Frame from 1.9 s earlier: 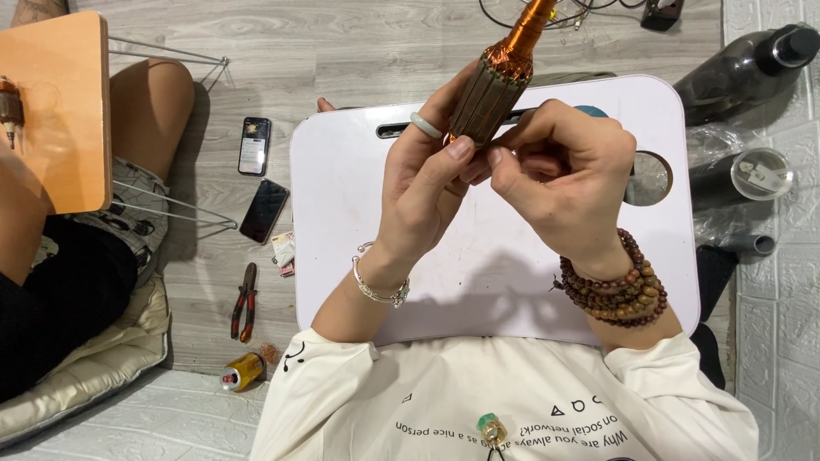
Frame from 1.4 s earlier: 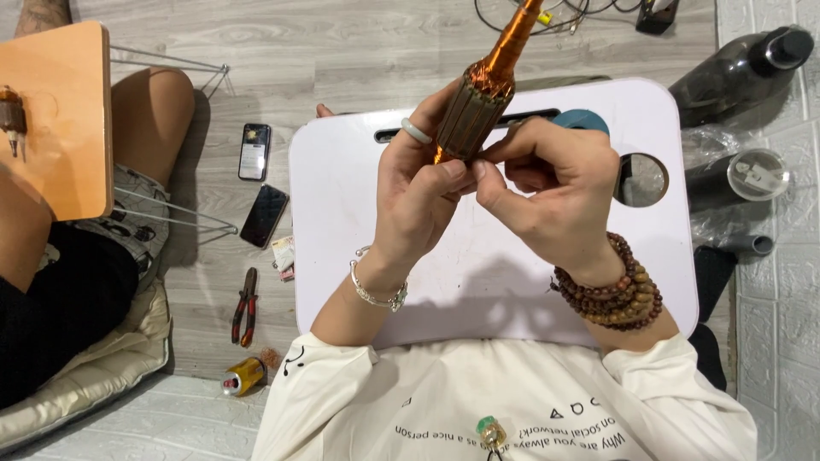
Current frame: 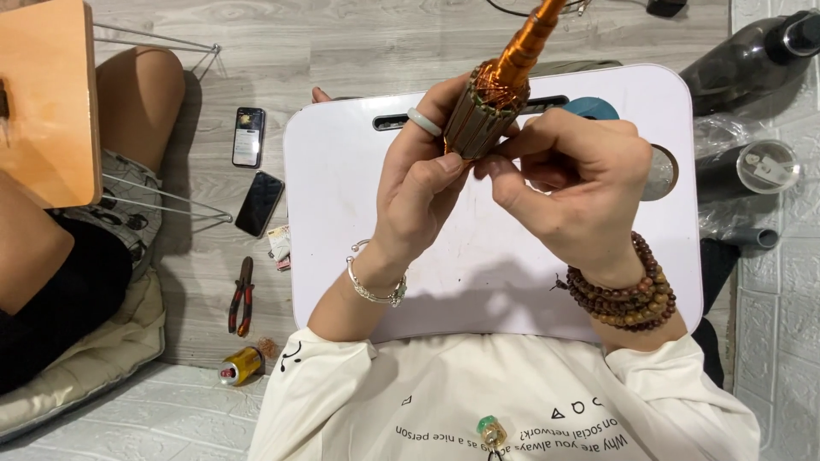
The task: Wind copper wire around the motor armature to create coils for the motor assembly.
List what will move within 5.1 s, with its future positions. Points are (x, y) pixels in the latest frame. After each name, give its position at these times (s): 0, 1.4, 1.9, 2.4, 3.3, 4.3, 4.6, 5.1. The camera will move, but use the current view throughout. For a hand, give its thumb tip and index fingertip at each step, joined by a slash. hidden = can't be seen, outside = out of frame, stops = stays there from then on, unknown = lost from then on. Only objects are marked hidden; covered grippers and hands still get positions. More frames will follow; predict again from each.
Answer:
copper-wound motor armature: (484, 113) (473, 114) (500, 102) (486, 112) (490, 107) (482, 100) stops
left hand: (455, 160)/(476, 81) (463, 173)/(484, 97) (467, 140)/(486, 61) (453, 156)/(484, 76) (467, 148)/(482, 73) (444, 121)/(467, 60) (451, 127)/(478, 63) (449, 117)/(471, 58)

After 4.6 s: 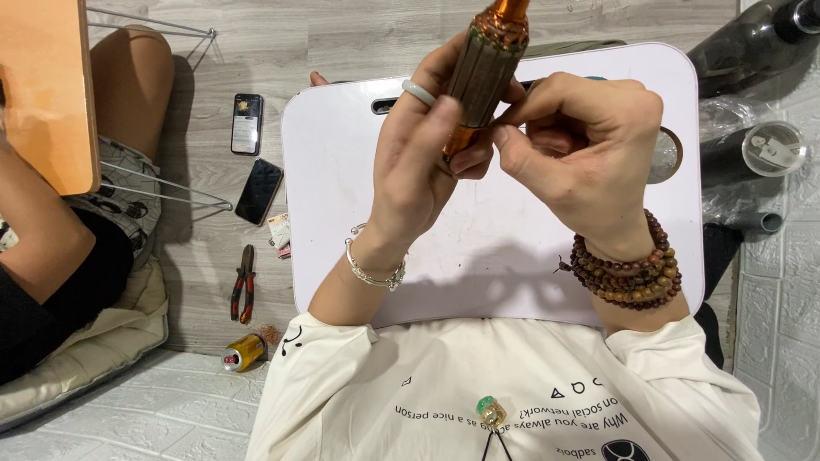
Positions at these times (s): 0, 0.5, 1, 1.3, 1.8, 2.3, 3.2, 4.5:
left hand: (451, 105)/(479, 37) (448, 94)/(471, 32) (454, 120)/(473, 36) (457, 132)/(475, 41) (457, 135)/(476, 45) (461, 135)/(479, 46) (460, 106)/(484, 46) (443, 84)/(490, 41)
right hand: (499, 123)/(516, 137) (502, 122)/(513, 135) (498, 125)/(513, 140) (496, 135)/(514, 149) (496, 143)/(505, 151) (497, 141)/(509, 151) (502, 133)/(520, 147) (500, 136)/(517, 143)

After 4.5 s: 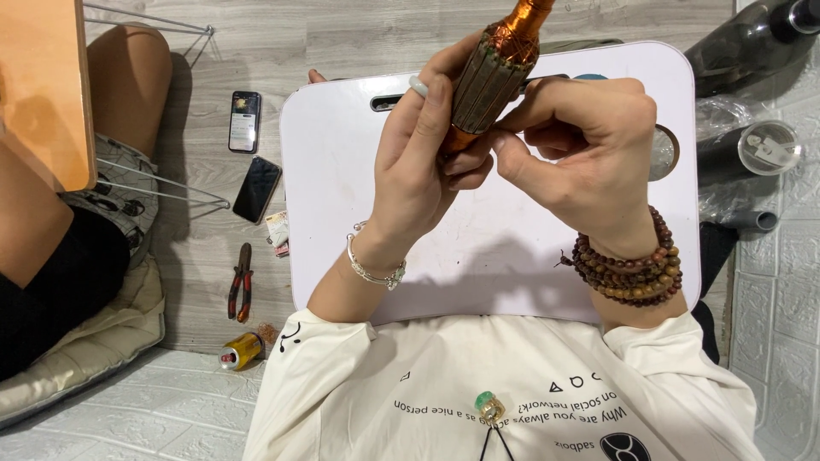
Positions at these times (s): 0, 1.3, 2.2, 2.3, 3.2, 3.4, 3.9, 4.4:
copper-wound motor armature: (489, 85) (426, 114) (455, 145) (455, 145) (454, 152) (454, 152) (455, 149) (460, 148)
thin copper wire strand: hidden (447, 142) (466, 171) (470, 173) (473, 179) (475, 180) (476, 178) (476, 170)
left hand: (443, 81)/(489, 39) (401, 127)/(434, 105) (444, 154)/(459, 135) (443, 155)/(461, 137) (445, 166)/(461, 143) (446, 164)/(460, 141) (445, 164)/(458, 138) (444, 174)/(467, 139)
right hand: (499, 133)/(515, 141) (448, 136)/(466, 148) (467, 166)/(477, 176) (473, 168)/(481, 177) (482, 181)/(487, 185) (480, 182)/(488, 187) (482, 178)/(490, 184) (476, 168)/(481, 176)

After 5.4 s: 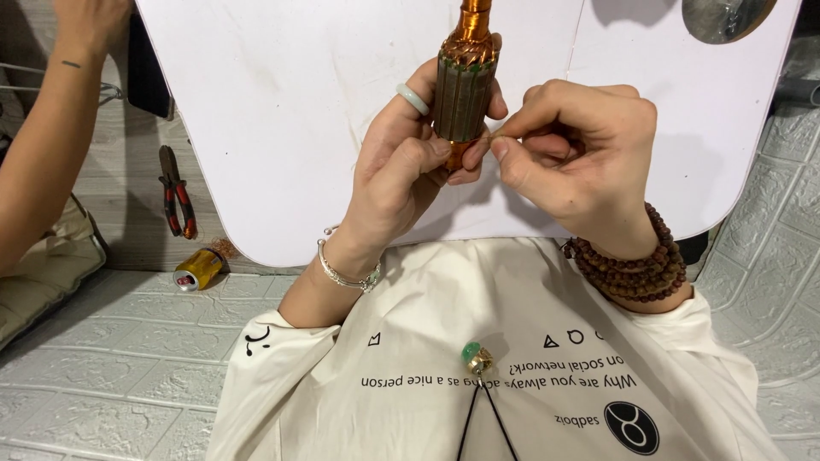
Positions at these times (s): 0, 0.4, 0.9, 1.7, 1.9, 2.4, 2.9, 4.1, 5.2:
copper-wound motor armature: (463, 92) (460, 98) (457, 99) (454, 102) (452, 103) (451, 100) (450, 101) (470, 96) (489, 87)
thin copper wire strand: (489, 137) (485, 139) (478, 143) (476, 146) (475, 146) (474, 146) (473, 147) (487, 142) (493, 137)
left hand: (454, 137)/(481, 67) (451, 141)/(483, 59) (448, 155)/(483, 59) (453, 158)/(489, 60) (451, 160)/(488, 60) (454, 157)/(488, 62) (448, 160)/(489, 66) (452, 127)/(481, 63) (458, 145)/(480, 54)
right hand: (493, 139)/(508, 148) (490, 140)/(505, 150) (483, 140)/(501, 156) (481, 145)/(495, 157) (481, 144)/(496, 160) (480, 144)/(491, 158) (478, 143)/(490, 159) (494, 138)/(500, 153) (494, 133)/(510, 146)

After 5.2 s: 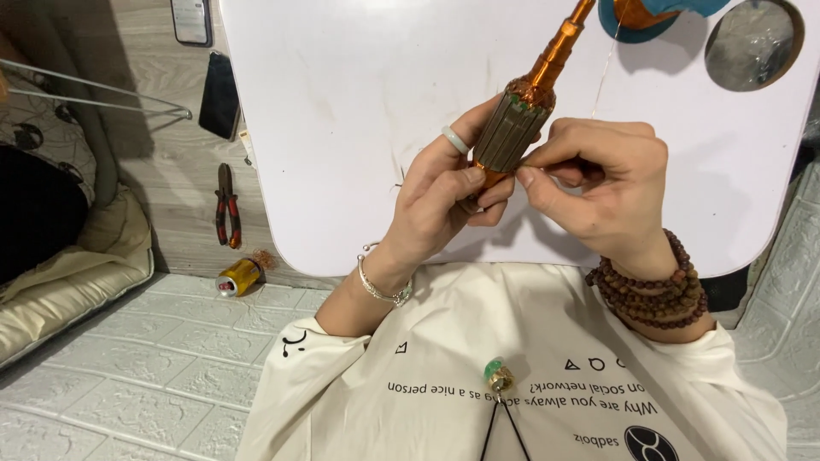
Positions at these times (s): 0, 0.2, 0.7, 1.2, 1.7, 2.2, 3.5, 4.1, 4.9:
left hand: (484, 174)/(507, 98) (479, 176)/(509, 99) (474, 176)/(508, 102) (473, 172)/(511, 96) (468, 173)/(505, 94) (469, 167)/(510, 103) (480, 174)/(514, 91) (486, 169)/(526, 75) (485, 169)/(519, 82)

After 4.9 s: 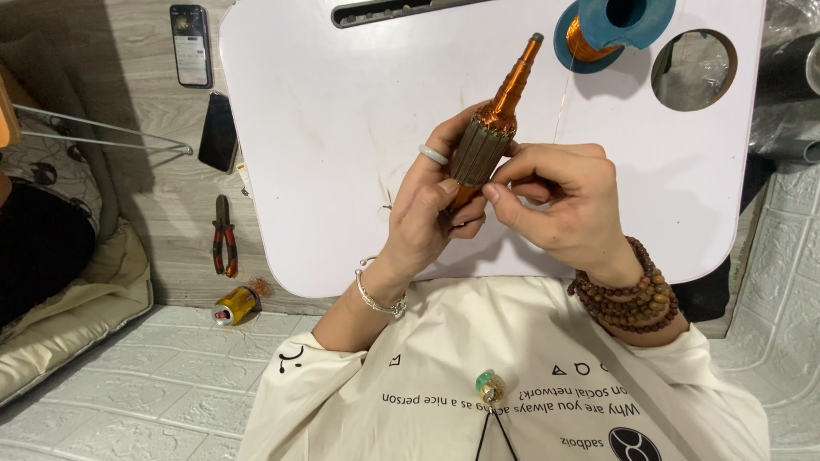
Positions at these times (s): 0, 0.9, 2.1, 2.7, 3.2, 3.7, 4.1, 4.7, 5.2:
left hand: (458, 186)/(484, 109) (456, 168)/(487, 115) (461, 181)/(479, 109) (461, 186)/(481, 116) (463, 186)/(478, 113) (465, 184)/(481, 115) (463, 188)/(481, 117) (461, 162)/(483, 115) (461, 153)/(483, 105)

